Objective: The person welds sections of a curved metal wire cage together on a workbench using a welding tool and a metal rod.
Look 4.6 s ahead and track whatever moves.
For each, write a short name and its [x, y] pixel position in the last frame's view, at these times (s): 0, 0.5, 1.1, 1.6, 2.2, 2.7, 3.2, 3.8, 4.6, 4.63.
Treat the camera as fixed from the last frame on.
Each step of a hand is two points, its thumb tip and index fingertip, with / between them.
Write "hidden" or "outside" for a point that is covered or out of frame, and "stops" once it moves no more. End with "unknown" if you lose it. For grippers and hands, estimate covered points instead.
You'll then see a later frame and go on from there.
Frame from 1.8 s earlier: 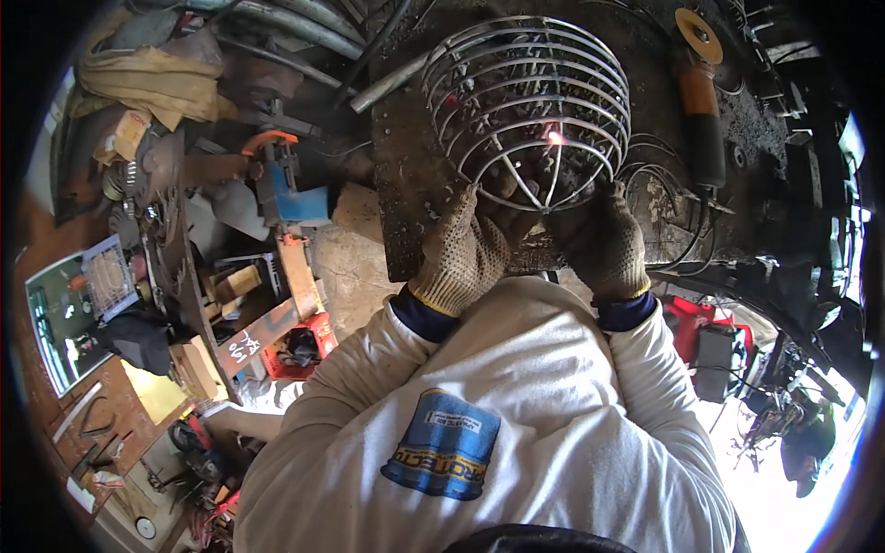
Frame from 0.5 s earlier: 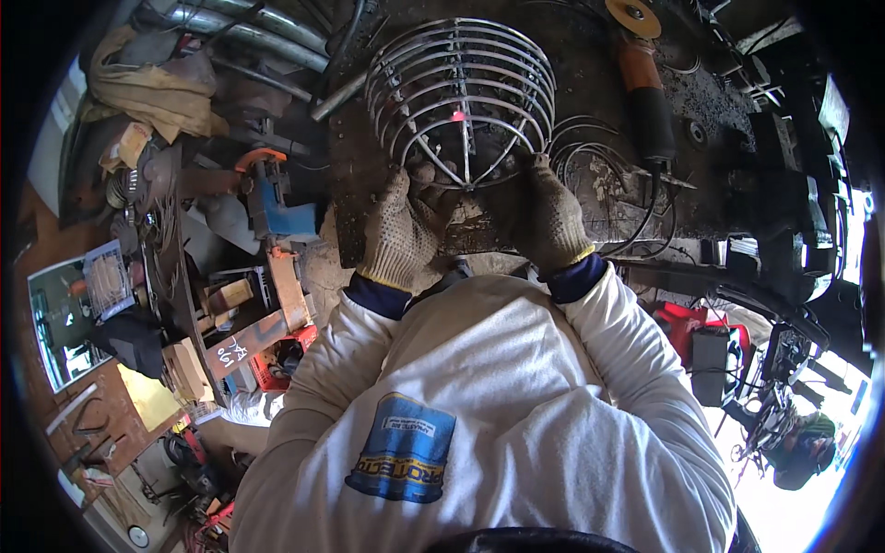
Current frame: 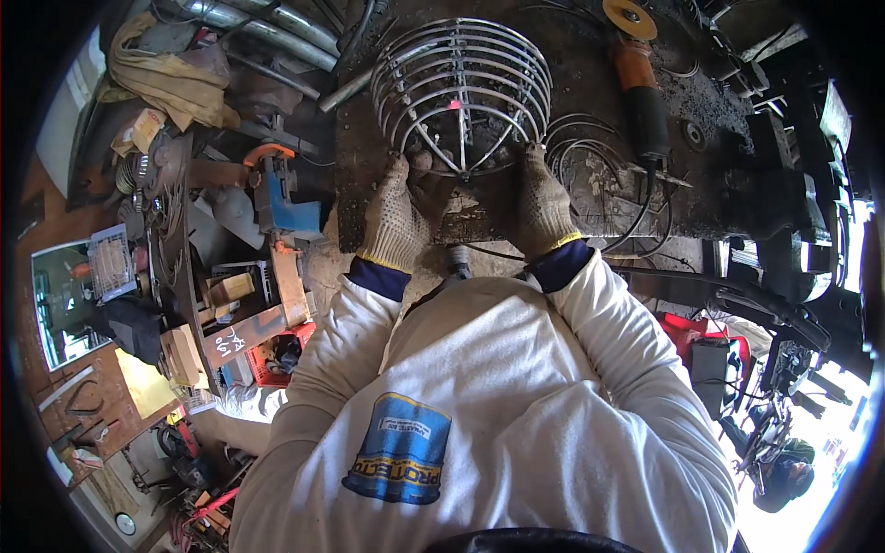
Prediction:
left hand: [395, 155]/[416, 148] [399, 153]/[418, 141] [403, 157]/[429, 148] [406, 157]/[431, 154] [407, 157]/[429, 155] [397, 157]/[422, 148] [400, 155]/[425, 152] [402, 173]/[424, 166] [380, 170]/[380, 159] [379, 171]/[381, 160]
right hand: [529, 150]/[499, 142] [531, 146]/[498, 139] [537, 142]/[495, 130] [538, 138]/[495, 125] [540, 141]/[496, 126] [543, 144]/[501, 135] [536, 146]/[502, 137] [741, 312]/[749, 316] [738, 286]/[755, 295] [745, 284]/[755, 295]

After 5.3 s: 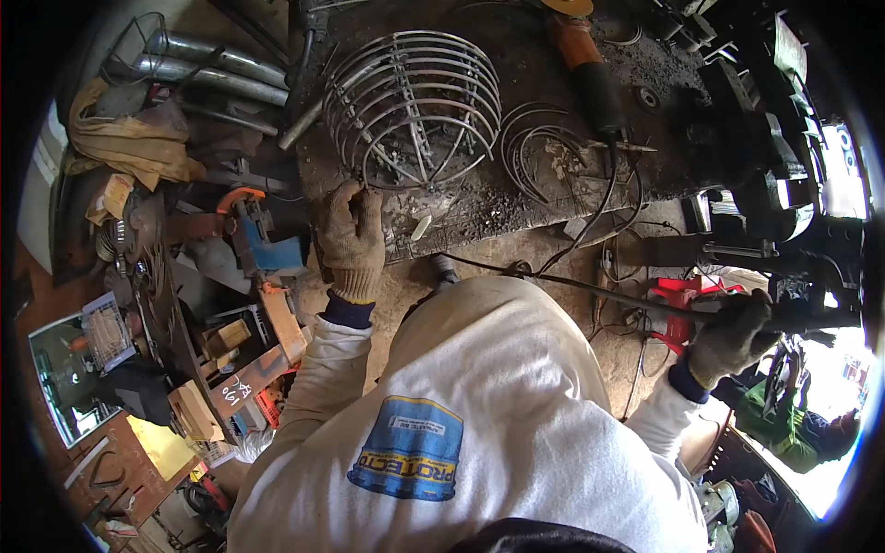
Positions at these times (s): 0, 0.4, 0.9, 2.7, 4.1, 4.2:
welding electrode holder: [744, 325] [681, 170] [615, 156] [597, 161] stops
left hand: [373, 195]/[359, 187] [378, 196]/[366, 185] [359, 203]/[348, 197] stops
right hand: [754, 300]/[765, 291] [696, 248]/[707, 220] [615, 227]/[593, 207] [588, 238]/[575, 210] stops

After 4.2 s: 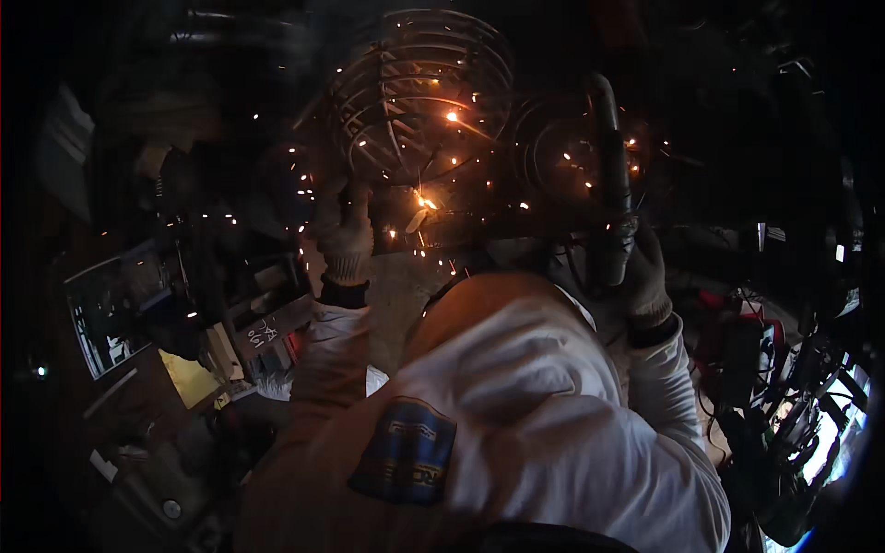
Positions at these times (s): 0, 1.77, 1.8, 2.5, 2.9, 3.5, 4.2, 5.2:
welding electrode holder: [610, 180] [596, 176] [593, 176] [577, 184] [575, 208] [586, 180] [569, 187] [594, 182]
right hand: [604, 245]/[602, 212] [586, 251]/[594, 206] [587, 249]/[594, 203] [592, 239]/[583, 199] [600, 234]/[575, 194] [572, 253]/[594, 212] [586, 242]/[579, 200] [594, 244]/[580, 208]

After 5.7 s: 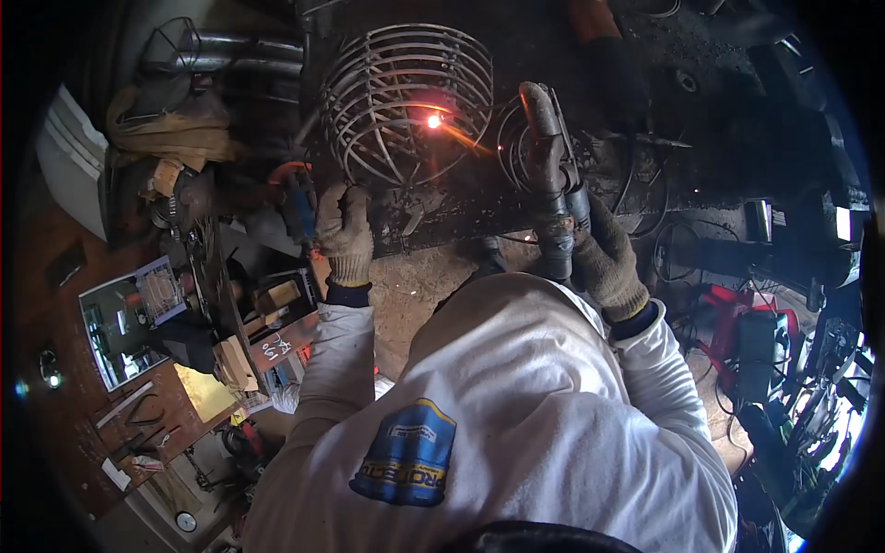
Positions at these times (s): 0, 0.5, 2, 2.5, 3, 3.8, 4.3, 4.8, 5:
curved metal wire cage: [407, 104] [407, 104] [407, 104] [407, 104] [407, 104] [385, 105] [406, 103] [410, 103] [414, 102]
welding electrode holder: [553, 177] [548, 176] [527, 224] [463, 268] [470, 293] [434, 347] [435, 349] [441, 346] [441, 341]
left hand: [356, 196]/[346, 185] [357, 198]/[344, 189] [335, 224]/[330, 214] [344, 240]/[340, 233] [383, 174]/[346, 129] [355, 180]/[325, 119] [383, 170]/[350, 102] stops
right hand: [572, 230]/[566, 194] [564, 235]/[566, 191] [519, 310]/[552, 235] [437, 334]/[462, 293] [432, 347]/[462, 317] [385, 350]/[416, 338] [383, 349]/[419, 339] stops

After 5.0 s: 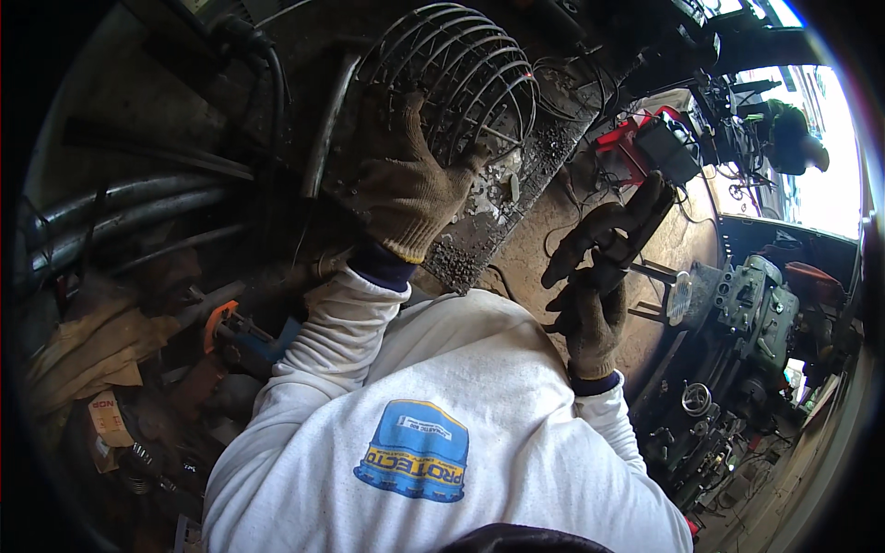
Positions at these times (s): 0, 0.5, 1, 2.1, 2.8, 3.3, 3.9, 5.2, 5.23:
welding electrode holder: [624, 235] [626, 244] [548, 239] [431, 228] [432, 224] [432, 224] [432, 232] [515, 238] [519, 236]
left hand: [480, 152]/[416, 93] [474, 162]/[416, 97] [415, 239]/[401, 212] [357, 168]/[348, 143] [345, 155]/[338, 131] [343, 161]/[338, 136] [337, 157]/[349, 133] [343, 157]/[336, 133] [342, 156]/[336, 134]
right hand: [588, 287]/[589, 260] [588, 295]/[586, 278] [529, 312]/[547, 258] [434, 311]/[466, 249] [432, 298]/[462, 243] [445, 295]/[460, 253] [432, 307]/[465, 246] [480, 305]/[509, 257] [487, 305]/[516, 258]

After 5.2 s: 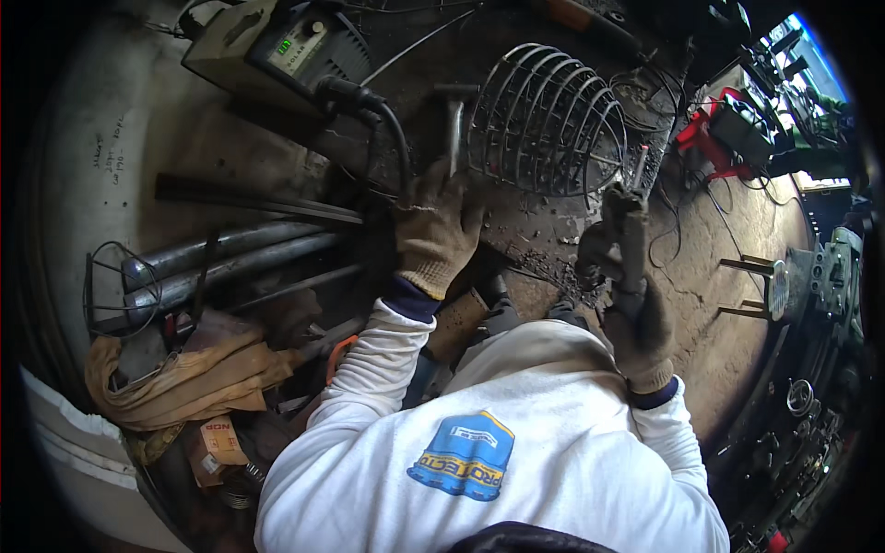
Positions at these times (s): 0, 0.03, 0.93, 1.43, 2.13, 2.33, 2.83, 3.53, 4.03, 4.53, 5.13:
welding electrode holder: [626, 249] [629, 246] [670, 250] [656, 249] [660, 251] [662, 252] [664, 246] [675, 238] [681, 232] [663, 242] [641, 249]
thin metal welding rod: [418, 43] [418, 43] [446, 11] [495, 96] [518, 98] [488, 84] [489, 103] [516, 120] [559, 134] [545, 112] [549, 136]
left hand: [466, 195]/[456, 175] [465, 195]/[456, 175] [325, 64]/[342, 51] [350, 102]/[388, 74] [366, 79]/[404, 57] [327, 85]/[361, 58] [319, 105]/[353, 74] [381, 131]/[403, 106] [460, 154]/[476, 123] [423, 97]/[484, 71] [432, 140]/[495, 105]
right hand: [604, 314]/[624, 267] [610, 313]/[630, 267] [640, 314]/[662, 280] [631, 311]/[651, 276] [635, 313]/[652, 280] [636, 312]/[652, 280] [639, 307]/[656, 273] [653, 297]/[665, 264] [667, 290]/[675, 258] [649, 304]/[661, 265] [630, 313]/[645, 267]

